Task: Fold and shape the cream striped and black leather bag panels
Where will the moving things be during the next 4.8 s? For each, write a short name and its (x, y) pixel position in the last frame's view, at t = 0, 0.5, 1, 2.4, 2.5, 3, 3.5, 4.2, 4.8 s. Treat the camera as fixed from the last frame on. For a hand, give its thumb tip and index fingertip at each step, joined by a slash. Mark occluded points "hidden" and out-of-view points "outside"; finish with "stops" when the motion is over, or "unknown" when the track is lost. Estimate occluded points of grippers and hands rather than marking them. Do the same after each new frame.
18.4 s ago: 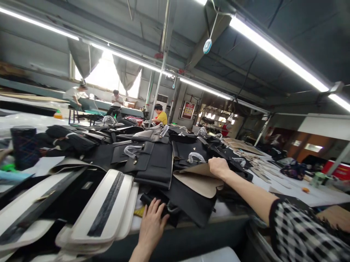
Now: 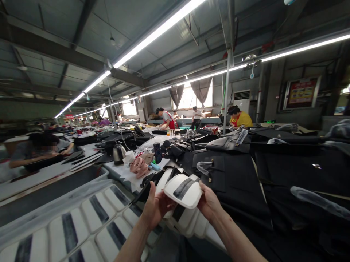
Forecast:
cream panel with black stripe: (184, 190) (184, 164) (211, 202) outside outside outside outside outside outside
black leather panel: hidden (170, 185) (178, 210) outside outside outside outside outside outside
left hand: (156, 182)/(172, 187) (168, 205)/(166, 188) (164, 186)/(165, 190) outside outside outside outside outside outside
right hand: (199, 182)/(196, 182) (196, 163)/(196, 159) (214, 192)/(209, 191) unknown

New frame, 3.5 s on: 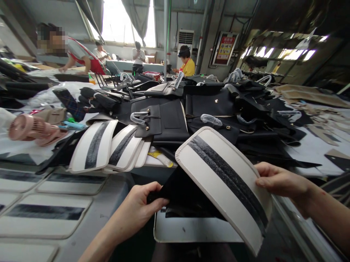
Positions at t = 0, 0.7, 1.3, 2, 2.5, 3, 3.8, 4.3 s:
cream panel with black stripe: (226, 182) (222, 188) (219, 197) (207, 211) (203, 208) (202, 209) (207, 211) (209, 211)
black leather panel: (187, 191) (190, 207) (173, 212) hidden hidden hidden hidden hidden
left hand: (168, 199)/(167, 202) (170, 213)/(169, 211) (161, 199)/(163, 196) (161, 195)/(169, 199) (159, 191)/(175, 197) unknown
right hand: (257, 184)/(240, 177) (243, 182)/(229, 183) (238, 187)/(228, 192) (213, 197)/(198, 196) (199, 205)/(189, 189) (174, 221)/(164, 200) (171, 231)/(165, 199) (171, 233)/(165, 200)

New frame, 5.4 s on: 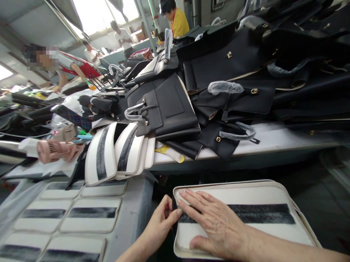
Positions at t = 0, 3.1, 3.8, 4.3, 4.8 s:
cream panel with black stripe: (238, 215) (248, 209) (247, 211) (247, 211) (237, 209)
left hand: (180, 209)/(171, 214) (287, 243)/(299, 225) (302, 252)/(313, 234) (301, 252)/(314, 229) (304, 254)/(310, 229)

